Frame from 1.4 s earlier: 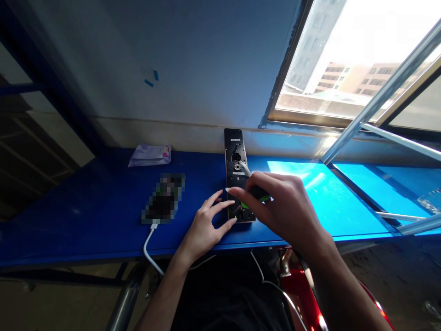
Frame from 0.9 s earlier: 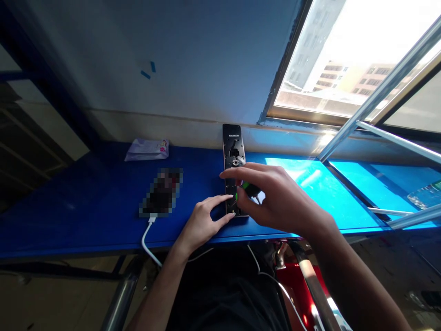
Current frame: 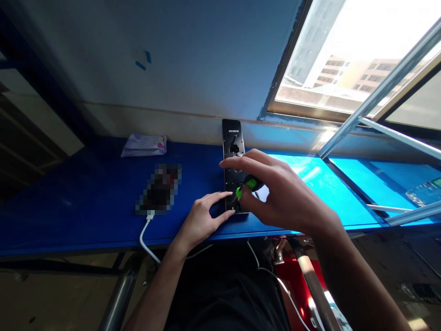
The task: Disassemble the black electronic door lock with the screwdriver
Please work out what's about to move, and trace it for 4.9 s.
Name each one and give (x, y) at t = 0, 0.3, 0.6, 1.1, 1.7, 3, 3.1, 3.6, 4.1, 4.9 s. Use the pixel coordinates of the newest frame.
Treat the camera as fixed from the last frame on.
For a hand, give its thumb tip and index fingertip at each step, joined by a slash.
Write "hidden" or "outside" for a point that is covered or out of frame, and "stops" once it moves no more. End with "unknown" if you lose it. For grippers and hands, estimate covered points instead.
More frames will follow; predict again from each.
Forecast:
right hand: (240, 189)/(219, 165) (240, 185)/(219, 171) (228, 179)/(228, 175) (231, 177)/(229, 176) (232, 179)/(220, 176) (233, 181)/(231, 172) (233, 176)/(233, 177) (239, 181)/(226, 172) (241, 181)/(223, 169) (249, 184)/(230, 161)

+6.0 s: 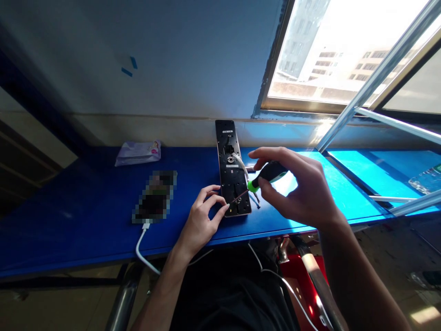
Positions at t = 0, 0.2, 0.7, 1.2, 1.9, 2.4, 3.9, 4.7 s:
green and black screwdriver: (262, 177) (264, 178) (268, 178) (261, 180) (261, 180) (261, 180) (261, 180) (289, 167)
small dark screw: hidden hidden hidden hidden hidden hidden (228, 205) (236, 180)
left hand: (226, 205)/(226, 207) (226, 205)/(226, 207) (225, 204)/(226, 206) (227, 204)/(228, 206) (224, 208)/(227, 206) (222, 206)/(227, 205) (224, 206)/(229, 209) (235, 182)/(236, 181)
right hand: (262, 182)/(248, 161) (264, 181)/(250, 160) (269, 180)/(257, 161) (261, 183)/(250, 164) (260, 183)/(249, 165) (261, 183)/(249, 165) (261, 183)/(251, 165) (288, 168)/(290, 151)

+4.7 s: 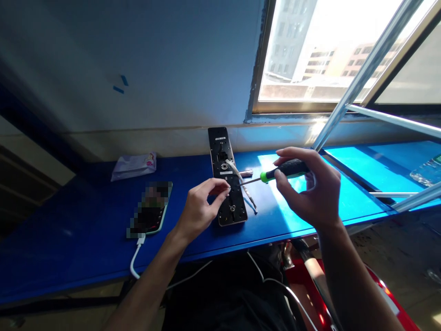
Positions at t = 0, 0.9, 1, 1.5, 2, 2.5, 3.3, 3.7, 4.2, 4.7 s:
green and black screwdriver: (277, 173) (301, 173) (301, 173) (300, 173) (301, 173) (300, 174) (308, 176) (279, 182) (261, 186) (259, 193)
small dark screw: (229, 188) (272, 177) (272, 177) (269, 177) hidden hidden (270, 179) hidden hidden hidden
left hand: (228, 191)/(229, 189) (265, 180)/(267, 183) (265, 180)/(267, 183) (264, 179)/(268, 181) (260, 177)/(268, 179) (260, 180)/(270, 185) (255, 166)/(263, 167) (229, 220)/(246, 200) (238, 221)/(250, 204) (247, 223)/(241, 187)
right hand: (276, 174)/(276, 157) (302, 172)/(305, 170) (302, 171)/(306, 170) (301, 171)/(306, 168) (303, 171)/(306, 169) (303, 172)/(306, 170) (311, 173)/(325, 168) (269, 181)/(279, 161) (253, 189)/(248, 168) (244, 185)/(244, 188)

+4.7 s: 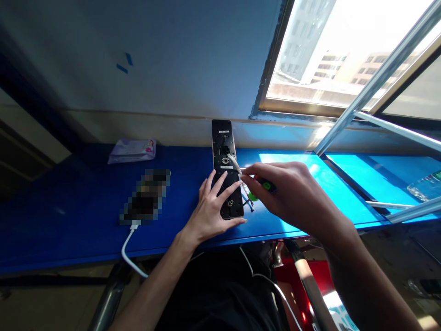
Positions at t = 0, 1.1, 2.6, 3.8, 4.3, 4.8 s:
right hand: (246, 179)/(245, 183) (261, 188)/(241, 162) (253, 182)/(246, 179) (262, 191)/(242, 167) (260, 188)/(243, 169) (256, 187)/(245, 179)

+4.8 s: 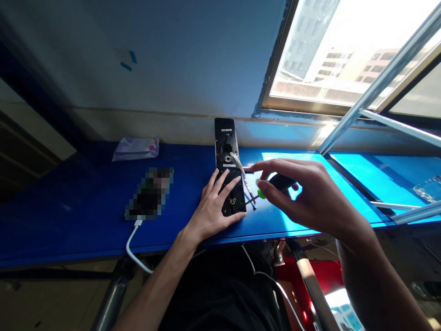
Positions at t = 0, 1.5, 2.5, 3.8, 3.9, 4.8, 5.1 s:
green and black screwdriver: (271, 187) (282, 178) (298, 173) (303, 178) stops
small dark screw: hidden (244, 197) (263, 175) (266, 178) stops
left hand: (244, 214)/(239, 177) (239, 203)/(242, 198) (260, 178)/(262, 180) (261, 178)/(259, 180) (261, 178)/(259, 180) (261, 176)/(260, 179) (262, 176)/(263, 179)
right hand: (259, 185)/(248, 177) (281, 178)/(271, 164) (297, 174)/(298, 169) (306, 174)/(306, 173) stops

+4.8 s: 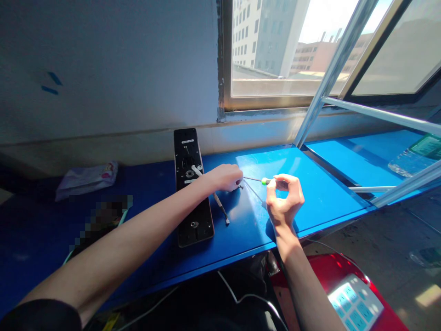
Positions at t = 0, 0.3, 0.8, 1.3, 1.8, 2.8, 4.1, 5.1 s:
green and black screwdriver: (271, 183) (271, 183) (271, 183) (271, 183) (244, 183) (219, 193) stops
black metal lock back plate: (192, 182) (192, 182) (192, 182) (192, 182) (192, 182) (192, 182) (192, 185) (216, 137)
left hand: (235, 186)/(235, 188) (236, 185)/(239, 187) (236, 187)/(242, 190) (235, 185)/(246, 189) (204, 181)/(215, 181) (182, 196)/(185, 181) (174, 160)/(175, 152) (212, 144)/(211, 161)
right hand: (271, 179)/(275, 176) (271, 179)/(275, 176) (271, 179)/(274, 175) (271, 180)/(275, 175) (245, 189)/(243, 182) (217, 199)/(212, 198) (183, 155)/(184, 150) (217, 110)/(206, 107)

